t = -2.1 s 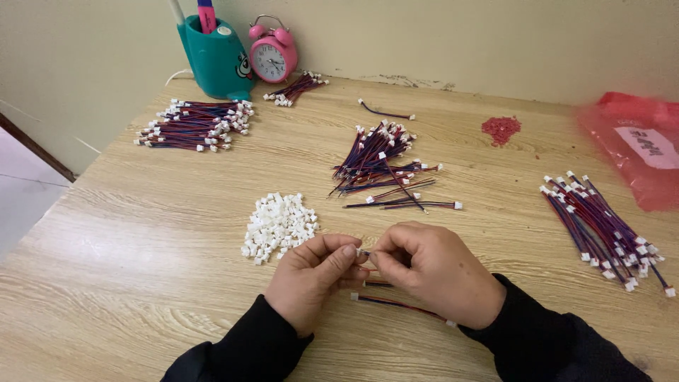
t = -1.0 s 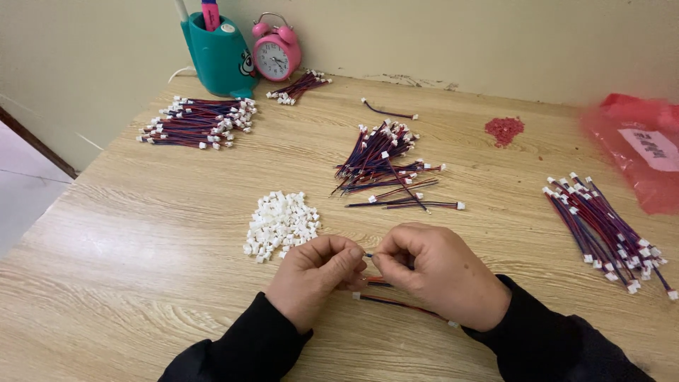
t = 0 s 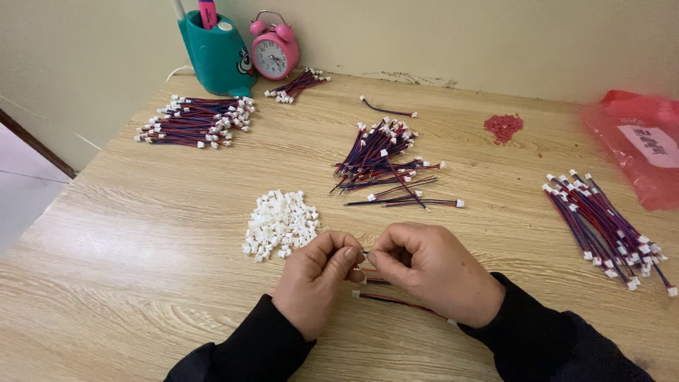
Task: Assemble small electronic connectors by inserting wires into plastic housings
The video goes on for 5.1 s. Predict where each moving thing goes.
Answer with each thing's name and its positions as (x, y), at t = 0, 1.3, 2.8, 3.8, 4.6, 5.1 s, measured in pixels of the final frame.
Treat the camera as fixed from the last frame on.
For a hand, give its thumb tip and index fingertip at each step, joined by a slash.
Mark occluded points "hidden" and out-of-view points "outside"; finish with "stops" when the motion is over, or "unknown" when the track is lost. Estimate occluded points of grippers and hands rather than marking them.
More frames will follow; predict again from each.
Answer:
red and blue wire harness: (369, 253) (370, 255) (369, 256) (368, 249) (366, 252) (388, 250)
left hand: (355, 249)/(357, 258) (349, 251)/(357, 242) (356, 259)/(356, 245) (347, 252)/(346, 234) (350, 254)/(349, 237) (344, 249)/(342, 233)
right hand: (373, 257)/(382, 268) (370, 256)/(381, 272) (366, 260)/(377, 273) (379, 256)/(383, 262) (370, 255)/(381, 262) (388, 231)/(392, 226)

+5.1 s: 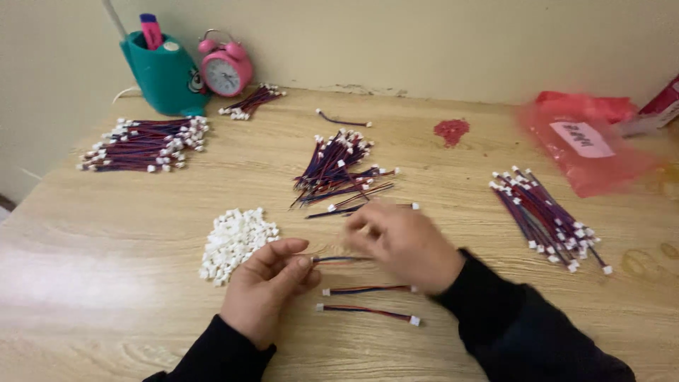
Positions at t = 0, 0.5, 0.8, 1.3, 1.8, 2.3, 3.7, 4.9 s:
red and blue wire harness: (352, 258) (350, 295) stops
red and blue wire harness: (371, 208) (396, 202) (384, 183) (324, 236) (327, 262) (329, 254) (327, 264) (332, 258)
white plastic connector housing: (313, 259) (320, 308) stops
left hand: (304, 262)/(302, 247) (320, 270)/(325, 264) (312, 265)/(315, 254) (320, 264)/(304, 227) (318, 268)/(321, 272) (304, 264)/(310, 269) (310, 268)/(313, 269) (282, 247)/(283, 235)
right hand: (345, 240)/(349, 235) (414, 206)/(416, 205) (410, 184)/(413, 182) (344, 241)/(345, 220) (342, 265)/(334, 241) (337, 265)/(340, 236) (329, 268)/(329, 273) (334, 261)/(338, 271)

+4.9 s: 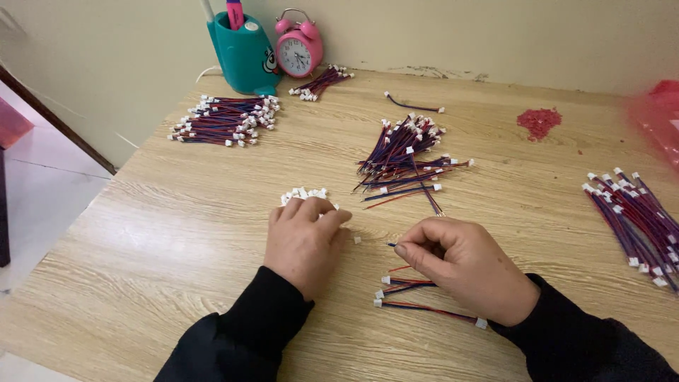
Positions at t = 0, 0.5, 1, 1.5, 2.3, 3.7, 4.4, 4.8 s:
white plastic connector housing: hidden hidden hidden (377, 245) (383, 250) (387, 255) (378, 247) (380, 247)
left hand: (345, 228)/(347, 217) (369, 234)/(362, 236) (371, 242)/(376, 230) (372, 247)/(378, 238) (377, 254)/(383, 241) (384, 258)/(387, 250) (374, 249)/(377, 239) (376, 250)/(380, 241)

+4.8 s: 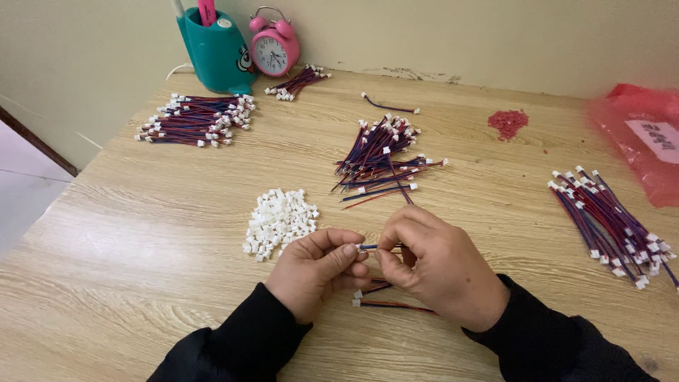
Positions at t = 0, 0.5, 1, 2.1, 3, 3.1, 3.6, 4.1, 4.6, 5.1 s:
red and blue wire harness: (372, 247) (372, 247) (369, 250) (400, 278) stops
red and blue wire harness: (379, 192) (379, 192) (379, 192) (377, 191) (393, 176) (393, 160) (414, 115) (345, 202) (372, 197) (351, 216)
white plastic connector housing: (359, 247) (358, 247) (361, 249) (362, 280) stops
left hand: (354, 250)/(358, 242) (354, 250)/(359, 241) (355, 252)/(358, 244) (362, 260)/(371, 251) (358, 258)/(365, 251) (356, 255)/(364, 247) (329, 218)/(327, 193) (362, 200)/(366, 201) (329, 213)/(330, 226) (338, 216)/(341, 209)
right hand: (384, 252)/(388, 256) (382, 249)/(386, 255) (376, 255)/(382, 260) (383, 197)/(387, 188) (417, 177)/(414, 179) (426, 158)/(427, 157) (442, 105)/(435, 103) (372, 205)/(366, 188) (417, 179)/(415, 177) (355, 221)/(361, 230)

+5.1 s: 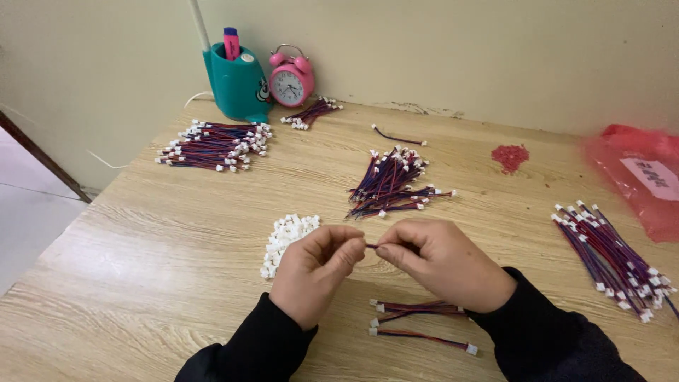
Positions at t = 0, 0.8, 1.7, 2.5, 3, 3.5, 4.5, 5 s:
red and blue wire harness: (373, 246) (371, 245) (370, 254) (367, 255) (365, 259) (366, 257) (370, 268) (368, 267)
left hand: (360, 246)/(363, 239) (353, 245)/(357, 247) (355, 252)/(358, 255) (349, 250)/(357, 255) (354, 253)/(355, 264) (353, 253)/(356, 260) (328, 278)/(327, 268) (330, 274)/(325, 271)
right hand: (377, 251)/(382, 259) (378, 250)/(382, 260) (375, 258)/(374, 261) (373, 257)/(379, 269) (368, 261)/(372, 269) (369, 257)/(377, 269) (377, 270)/(377, 278) (375, 268)/(376, 276)

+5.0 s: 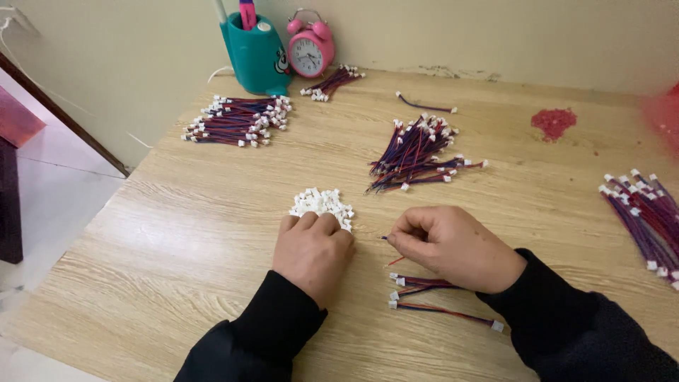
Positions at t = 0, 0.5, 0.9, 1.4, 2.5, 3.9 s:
white plastic connector housing: hidden (374, 224) (377, 232) (380, 235) (384, 238) (374, 233)
left hand: (350, 245)/(345, 242) (368, 224)/(376, 215) (370, 232)/(375, 225) (372, 235)/(380, 228) (375, 238)/(383, 235) (366, 234)/(368, 220)
right hand: (395, 239)/(396, 248) (393, 235)/(406, 249) (394, 236)/(407, 248) (398, 237)/(410, 247) (394, 238)/(406, 251) (395, 237)/(403, 242)

